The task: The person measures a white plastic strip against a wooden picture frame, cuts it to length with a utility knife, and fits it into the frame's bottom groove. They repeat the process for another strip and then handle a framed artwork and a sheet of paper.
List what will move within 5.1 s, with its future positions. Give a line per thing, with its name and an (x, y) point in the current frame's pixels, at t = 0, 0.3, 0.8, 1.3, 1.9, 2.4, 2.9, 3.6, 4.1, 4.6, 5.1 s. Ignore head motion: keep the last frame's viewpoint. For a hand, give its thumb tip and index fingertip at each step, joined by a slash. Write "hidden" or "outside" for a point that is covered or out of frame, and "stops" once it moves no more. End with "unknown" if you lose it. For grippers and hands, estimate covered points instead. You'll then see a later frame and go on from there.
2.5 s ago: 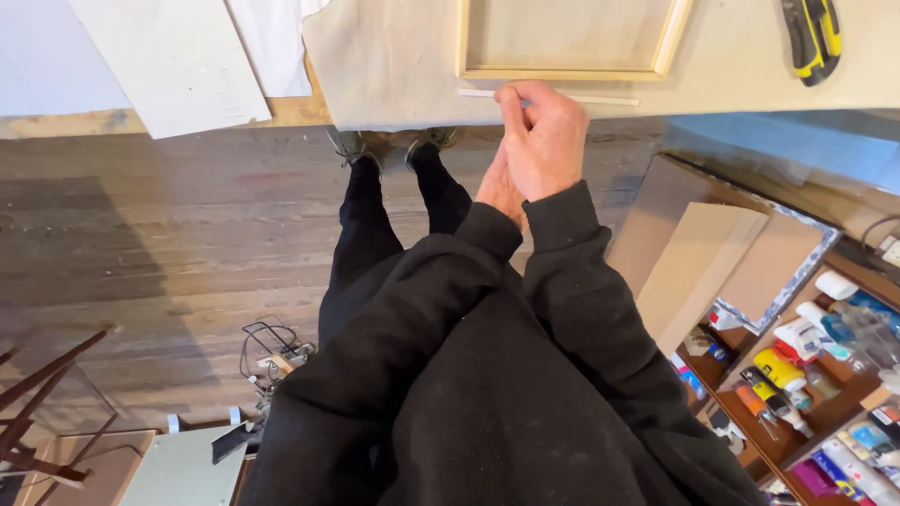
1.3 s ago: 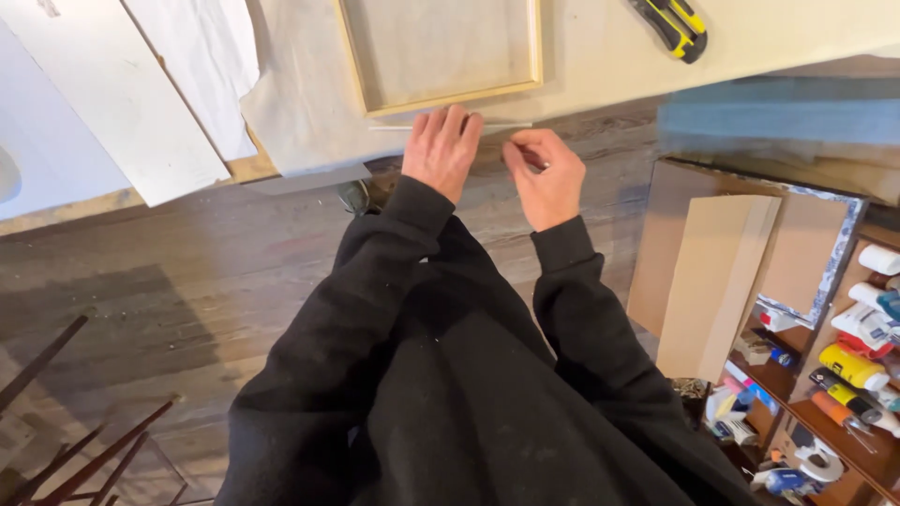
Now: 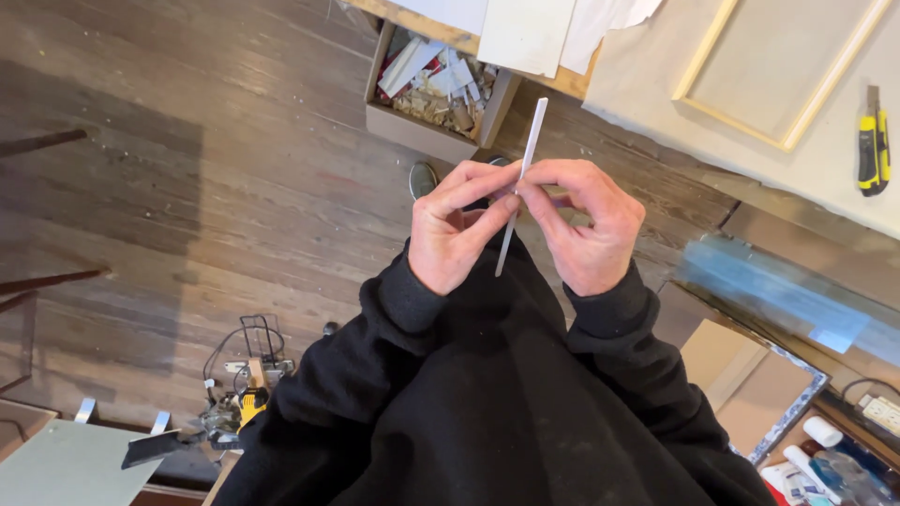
thin white plastic strip: (520, 187) (489, 177) (428, 165) (351, 185) (366, 156) (337, 115) (328, 119) (332, 118) (347, 106) (377, 116) (370, 119)
left hand: (517, 200)/(517, 165) (490, 193)/(485, 156) (435, 173)/(420, 144) (352, 198)/(339, 175) (365, 165)/(350, 144) (393, 170)/(388, 148) (389, 179)/(390, 157) (390, 180)/(391, 160) (399, 179)/(402, 157) (414, 184)/(423, 162) (409, 183)/(417, 160)
right hand: (518, 181)/(528, 175) (491, 173)/(492, 161) (431, 146)/(430, 142) (460, 76)/(464, 68) (427, 196)/(433, 171) (414, 182)/(410, 176) (407, 186)/(399, 177) (405, 189)/(400, 181) (408, 194)/(405, 187) (414, 204)/(425, 204) (410, 218)/(415, 192)

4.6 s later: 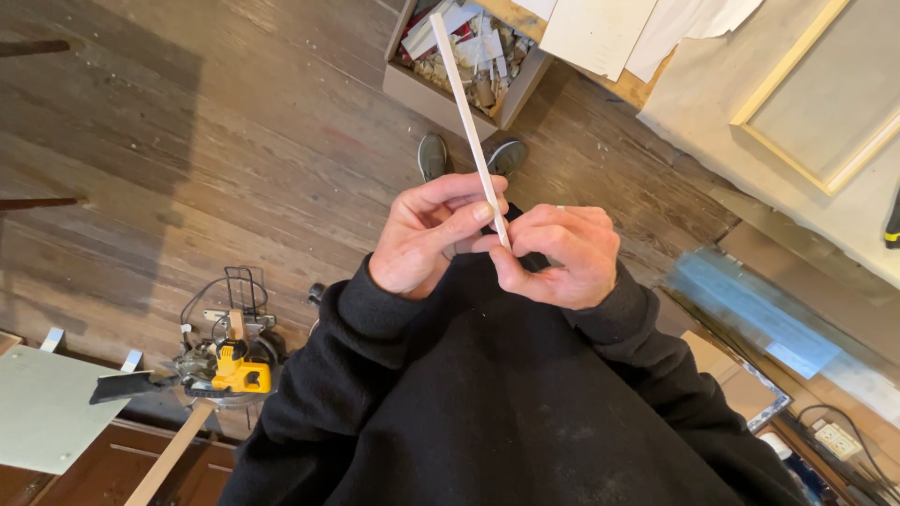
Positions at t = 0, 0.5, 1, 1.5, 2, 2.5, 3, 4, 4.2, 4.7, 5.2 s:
thin white plastic strip: (471, 134) (464, 136) (470, 140) (446, 133) (447, 162) (422, 142) (447, 132) (460, 136) (460, 136) (452, 139) (426, 140)
left hand: (485, 209)/(495, 183) (479, 206)/(490, 180) (484, 209)/(494, 181) (478, 217)/(487, 189) (491, 221)/(494, 197) (474, 204)/(477, 181) (476, 196)/(481, 170) (476, 188)/(481, 166) (476, 188)/(480, 165) (469, 186)/(474, 162) (446, 178)/(447, 158)
right hand: (489, 238)/(505, 244) (484, 255)/(501, 232) (491, 256)/(505, 238) (507, 247)/(512, 218) (506, 229)/(508, 226) (522, 231)/(520, 213) (518, 228)/(516, 228) (510, 226)/(504, 222) (510, 226)/(502, 222) (506, 226)/(499, 221) (479, 197)/(482, 197)

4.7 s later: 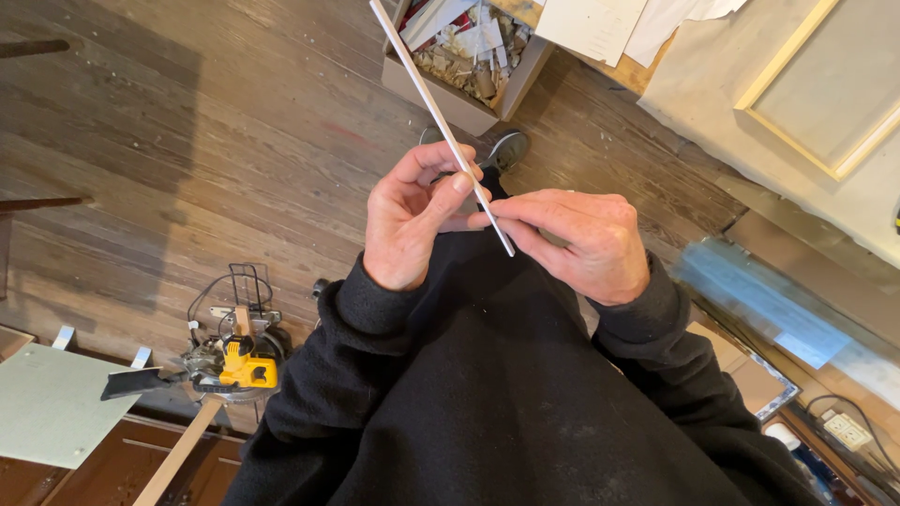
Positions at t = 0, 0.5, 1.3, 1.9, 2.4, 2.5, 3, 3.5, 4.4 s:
thin white plastic strip: (444, 129) (420, 131) (346, 165) (566, 211) (876, 315) outside outside outside outside
left hand: (464, 177)/(468, 153) (442, 170)/(442, 149) (371, 195)/(365, 179) (518, 209)/(534, 207) (849, 304)/(861, 304) (892, 307)/outside outside outside outside
right hand: (501, 217)/(493, 213) (475, 188)/(478, 188) (498, 69)/(498, 64) (657, 228)/(677, 197) outside outside outside outside outside

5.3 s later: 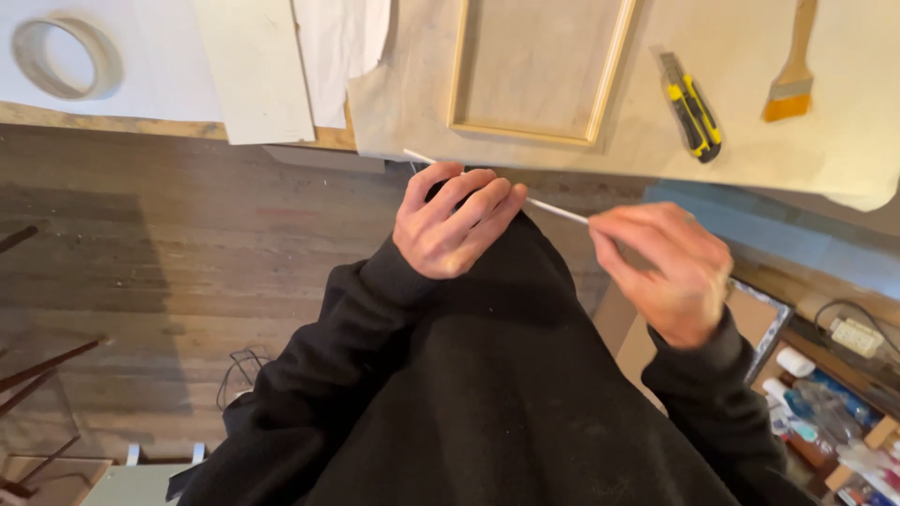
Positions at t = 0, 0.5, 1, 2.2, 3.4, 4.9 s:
thin white plastic strip: (502, 188) (558, 125) (539, 123) (539, 125) (536, 128) (532, 123)
left hand: (513, 183)/(515, 191) (552, 172)/(557, 151) (526, 166)/(535, 121) (548, 124)/(558, 120) (542, 126)/(551, 124) (494, 125)/(501, 118)
right hand: (598, 230)/(596, 224) (625, 130)/(628, 130) (600, 122)/(600, 119) (584, 144)/(584, 126) (580, 140)/(577, 132) (567, 135)/(562, 122)

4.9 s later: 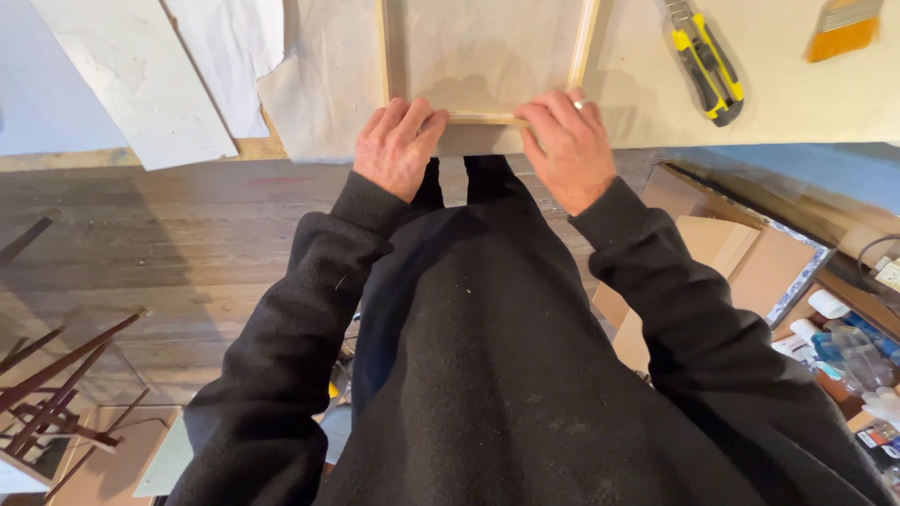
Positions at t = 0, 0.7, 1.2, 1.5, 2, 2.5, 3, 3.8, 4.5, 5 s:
light wooden picture frame: (487, 35) (487, 35) (487, 35) (487, 35) (487, 35) (487, 35) (487, 35) (487, 35) (487, 35) outside
left hand: (430, 125)/(437, 115) (426, 126)/(435, 115) (426, 128)/(436, 118) (426, 128)/(436, 117) (425, 130)/(436, 118) (417, 125)/(431, 125) (415, 123)/(424, 122) (316, 210)/(317, 233) (307, 255)/(314, 232) (439, 21)/outside
right hand: (527, 126)/(518, 112) (553, 123)/(548, 115) (559, 133)/(566, 97) (560, 129)/(560, 119) (557, 130)/(563, 127) (542, 133)/(546, 126) (521, 136)/(525, 124) (587, 198)/(596, 212) (604, 226)/(594, 221) (558, 39)/(587, 9)

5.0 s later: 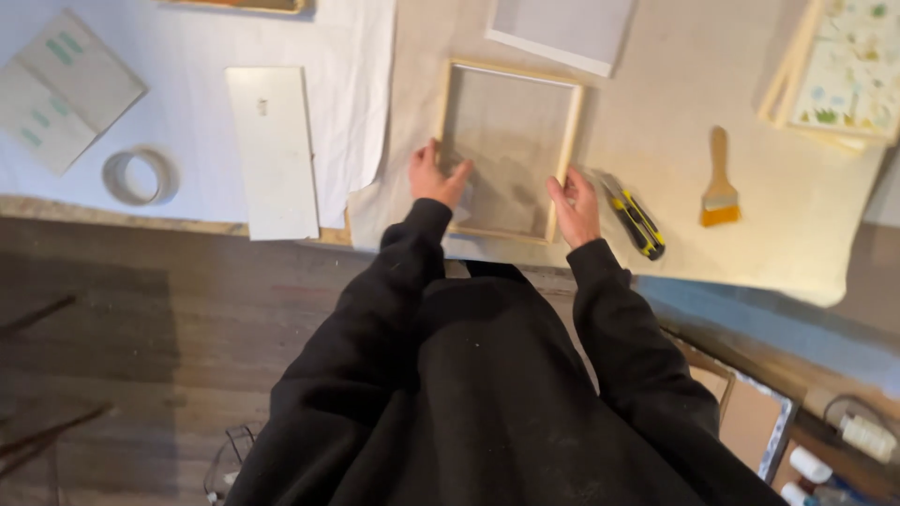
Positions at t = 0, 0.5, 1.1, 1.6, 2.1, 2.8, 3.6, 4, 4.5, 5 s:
light wooden picture frame: (506, 150) (486, 137) (404, 122) (407, 123) (324, 157) stops
wooden-handled brush with orange bristles: (720, 183) (720, 183) (720, 183) (720, 183) (720, 183) (642, 175) (135, 278) (124, 187) (158, 154) (178, 163)
left hand: (470, 168)/(433, 140) (464, 160)/(416, 135) (373, 134)/(332, 112) (364, 142)/(336, 114) (407, 183)/(399, 169) (588, 199)/(603, 182) (190, 284)/(165, 273) (164, 206)/(140, 194) (205, 166)/(166, 149) (447, 75)/(422, 37)
right hand: (547, 181)/(564, 169) (528, 182)/(552, 157) (445, 171)/(470, 136) (450, 171)/(473, 135) (634, 210)/(663, 187) (622, 204)/(631, 181) (466, 262)/(457, 242) (477, 265)/(473, 248) (558, 221)/(569, 202) (552, 106)/(582, 78)

